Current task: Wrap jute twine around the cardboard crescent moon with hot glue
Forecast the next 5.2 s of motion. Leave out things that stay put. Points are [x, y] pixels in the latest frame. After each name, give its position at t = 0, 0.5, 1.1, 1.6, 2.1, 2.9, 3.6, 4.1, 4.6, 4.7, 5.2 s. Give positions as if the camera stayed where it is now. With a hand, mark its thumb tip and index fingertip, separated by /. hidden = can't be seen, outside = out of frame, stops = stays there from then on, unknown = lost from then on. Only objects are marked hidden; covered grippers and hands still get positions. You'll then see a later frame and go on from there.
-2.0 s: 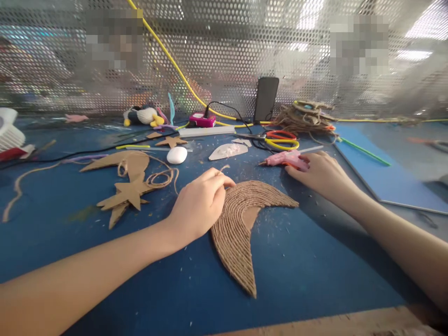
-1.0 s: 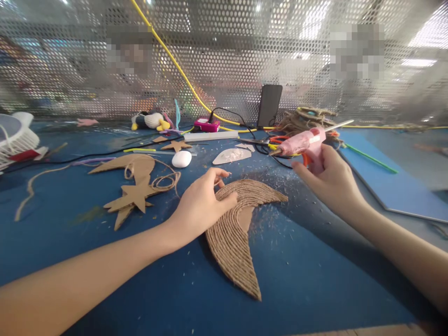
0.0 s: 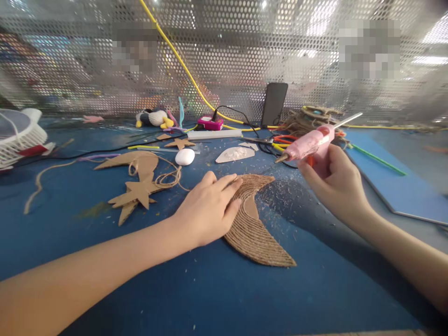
pink hot glue gun: [313, 145] [292, 161] [278, 169] [282, 167] [292, 160] [281, 169] [282, 168] [284, 166] [286, 166] [287, 167] [297, 158]
left hand: [239, 197]/[242, 179] [255, 223]/[241, 180] [257, 231]/[242, 180] [257, 230]/[241, 180] [245, 198]/[249, 195] [233, 192]/[239, 194] [233, 193]/[239, 195] [233, 192]/[239, 195] [232, 193]/[236, 188] stops
right hand: [300, 165]/[320, 168] [289, 179]/[299, 177] [284, 184]/[292, 183] [287, 181]/[298, 181] [290, 176]/[302, 176] [287, 180]/[292, 179] [291, 177]/[291, 176] [295, 175]/[295, 176] [295, 177]/[292, 170] [296, 177]/[290, 167] [305, 169]/[301, 151]

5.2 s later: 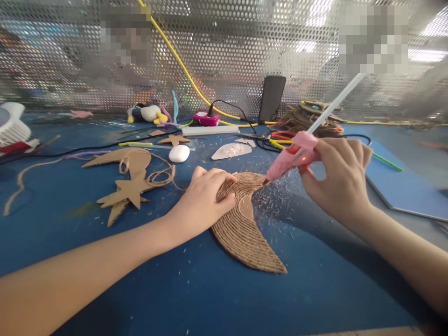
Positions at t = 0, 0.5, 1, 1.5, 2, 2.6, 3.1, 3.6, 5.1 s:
twine-wrapped cardboard crescent moon: [234, 217] [224, 219] [224, 219] [225, 223] [225, 224] [226, 227] [228, 226] stops
left hand: [230, 193]/[235, 185] [228, 187]/[234, 178] [229, 185]/[230, 189] [239, 190]/[241, 192] [247, 200]/[246, 200] [239, 204]/[241, 207] [237, 205]/[240, 207] [237, 205]/[240, 207] [238, 206]/[247, 208]
right hand: [304, 165]/[300, 147] [297, 165]/[304, 149] [285, 177]/[278, 171] [265, 200]/[259, 197] [265, 201]/[260, 201] [259, 205]/[252, 209] [259, 208]/[251, 209] [263, 210]/[252, 209] [272, 215]/[258, 214]

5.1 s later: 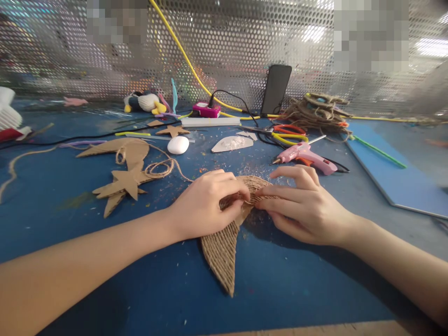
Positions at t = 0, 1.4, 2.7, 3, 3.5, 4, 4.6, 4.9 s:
left hand: [238, 199]/[247, 201] [244, 205]/[243, 206] [235, 193]/[245, 192] [227, 201]/[241, 193] [234, 190]/[245, 191] [234, 191]/[247, 200] stops
right hand: [273, 209]/[258, 208] [272, 210]/[257, 205] [270, 202]/[264, 201] [268, 201]/[267, 193] [262, 204]/[258, 180] [265, 203]/[260, 177] [303, 155]/[305, 155] [267, 204]/[255, 204]

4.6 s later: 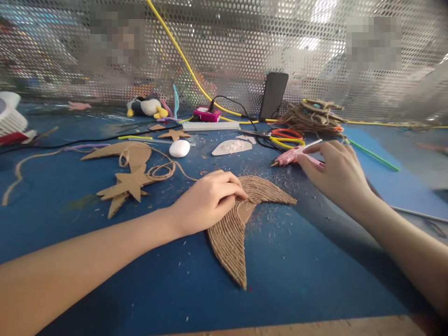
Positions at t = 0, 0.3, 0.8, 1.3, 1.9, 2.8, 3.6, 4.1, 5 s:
loose jute twine strand: [163, 171] [162, 171] [161, 172] [160, 172] [160, 172] [158, 172] [154, 172] [152, 172] [156, 171]
right hand: [299, 158]/[301, 158] [265, 205]/[254, 205] [261, 210]/[256, 212] [271, 209]/[271, 211] [279, 184]/[277, 184] [271, 190]/[267, 191] [280, 171]/[280, 174] [240, 139]/[232, 139] [294, 166]/[311, 172]

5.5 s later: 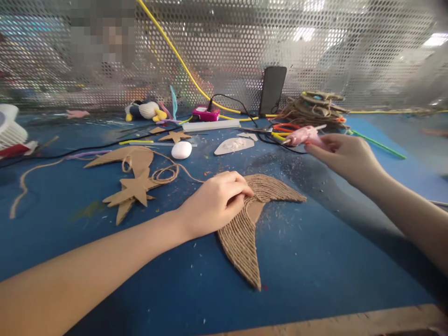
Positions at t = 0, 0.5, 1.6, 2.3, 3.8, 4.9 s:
pink hot glue gun: [305, 137] [297, 156] [290, 164] [294, 163] [303, 147] [307, 151]
left hand: [241, 194]/[255, 198] [242, 194]/[255, 198] [242, 195]/[254, 198] [240, 195]/[254, 197] [239, 196]/[240, 181] [246, 196]/[255, 199]
right hand: [307, 148]/[314, 153] [294, 170]/[312, 167] [300, 167]/[307, 173] [304, 163]/[304, 169] [302, 159]/[314, 136] [279, 212]/[261, 182]

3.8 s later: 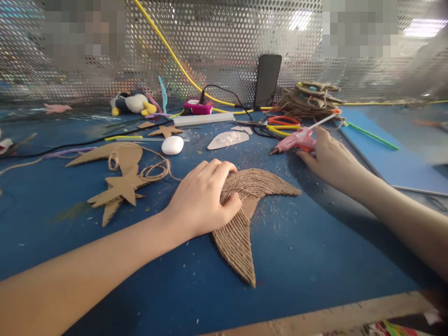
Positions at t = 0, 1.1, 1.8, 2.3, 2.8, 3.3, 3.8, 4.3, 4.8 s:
twine-wrapped cardboard crescent moon: [237, 209] [236, 207] [235, 207] [236, 207] [236, 208] [236, 207] [236, 208] [236, 207] [235, 200]
left hand: [233, 192]/[234, 176] [240, 192]/[250, 194] [243, 197]/[256, 198] [242, 199]/[256, 198] [242, 198]/[255, 198] [244, 199]/[255, 200] [246, 201]/[254, 200] [245, 199]/[253, 201] [239, 197]/[246, 188]
right hand: [297, 152]/[309, 129] [274, 207]/[255, 177] [283, 208]/[267, 203] [281, 208]/[263, 200] [278, 209]/[261, 197] [278, 207]/[262, 200] [280, 206]/[263, 199] [273, 208]/[253, 183] [271, 199]/[257, 173]

